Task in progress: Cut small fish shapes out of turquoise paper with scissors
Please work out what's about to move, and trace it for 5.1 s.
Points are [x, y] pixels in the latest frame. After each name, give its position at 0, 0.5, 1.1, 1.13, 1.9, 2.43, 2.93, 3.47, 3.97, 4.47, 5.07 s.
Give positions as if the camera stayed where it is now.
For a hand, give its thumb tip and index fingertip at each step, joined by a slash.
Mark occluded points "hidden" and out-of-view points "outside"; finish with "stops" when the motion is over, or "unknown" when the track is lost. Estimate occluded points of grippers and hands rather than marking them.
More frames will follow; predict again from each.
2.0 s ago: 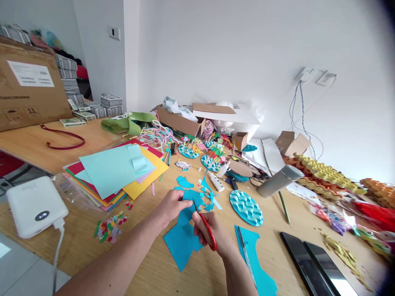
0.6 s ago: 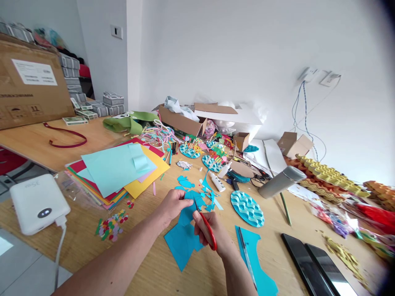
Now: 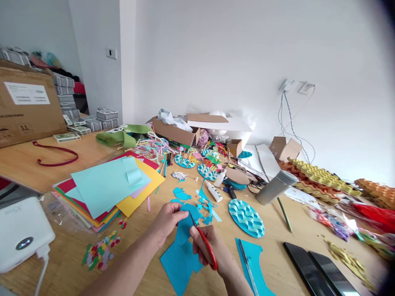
red-handled scissors: [203, 240] [204, 241] [204, 241] [204, 241] [204, 241] [207, 236] [208, 241] [209, 244] [212, 250] stops
small turquoise paper piece: [186, 222] [186, 223] [186, 224] [186, 224] [186, 223] [188, 217] [192, 215] [198, 219] [198, 224] [198, 227] [198, 228]
left hand: [191, 212]/[188, 217] [192, 214]/[190, 220] [192, 215]/[190, 221] [192, 215]/[190, 221] [191, 213]/[185, 218] [187, 207]/[185, 208] [191, 212]/[188, 210] [195, 213]/[192, 218] [193, 218]/[187, 223] [193, 219]/[187, 224] [193, 220]/[190, 224]
right hand: [189, 226]/[195, 254] [189, 228]/[194, 256] [189, 227]/[194, 255] [189, 227]/[194, 255] [189, 228]/[191, 254] [195, 221]/[192, 250] [193, 231]/[193, 252] [186, 236]/[194, 249] [188, 241]/[197, 258] [188, 239]/[196, 255] [186, 241]/[197, 258]

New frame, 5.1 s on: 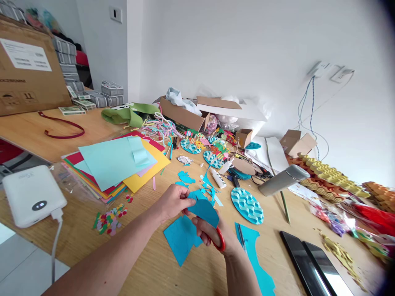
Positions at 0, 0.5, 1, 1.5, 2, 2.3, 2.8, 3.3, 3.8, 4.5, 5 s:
right hand: [190, 219]/[199, 235] [191, 219]/[198, 232] [190, 220]/[201, 234] [188, 220]/[198, 231] [188, 218]/[198, 233] [188, 218]/[198, 233] [187, 218]/[197, 225] [188, 217]/[197, 224] [188, 219]/[197, 229] [187, 219]/[198, 229] [187, 218]/[193, 224]

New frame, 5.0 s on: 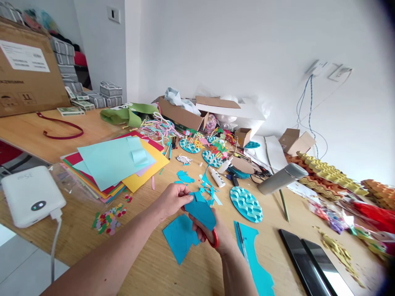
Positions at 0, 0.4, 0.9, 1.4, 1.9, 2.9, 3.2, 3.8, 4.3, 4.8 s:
red-handled scissors: [211, 232] [212, 232] [211, 233] [212, 234] [212, 236] [212, 235] [214, 233] [217, 210] [217, 213] [227, 209]
small turquoise paper piece: [201, 211] [200, 211] [200, 212] [200, 214] [200, 215] [202, 212] [205, 211] [193, 198] [190, 206] [199, 188]
left hand: [197, 197]/[193, 200] [197, 198]/[192, 200] [196, 198]/[192, 201] [196, 199]/[193, 202] [195, 198]/[192, 201] [199, 199]/[195, 203] [201, 206]/[199, 205] [189, 192]/[188, 190] [196, 206]/[196, 205] [188, 179]/[193, 192]
right hand: [186, 216]/[192, 223] [187, 216]/[197, 229] [188, 220]/[196, 221] [189, 216]/[189, 224] [191, 216]/[191, 228] [191, 214]/[194, 216] [192, 211]/[197, 219] [204, 197]/[204, 212] [200, 200]/[202, 214] [215, 194]/[212, 207]

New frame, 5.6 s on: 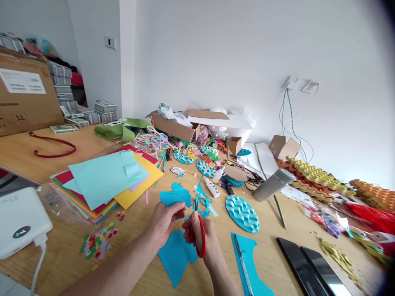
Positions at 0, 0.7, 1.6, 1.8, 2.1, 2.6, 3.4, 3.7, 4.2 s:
left hand: [187, 203]/[183, 206] [187, 203]/[185, 211] [189, 207]/[183, 219] [189, 207]/[183, 218] stops
right hand: [192, 209]/[184, 229] [184, 214]/[178, 235] stops

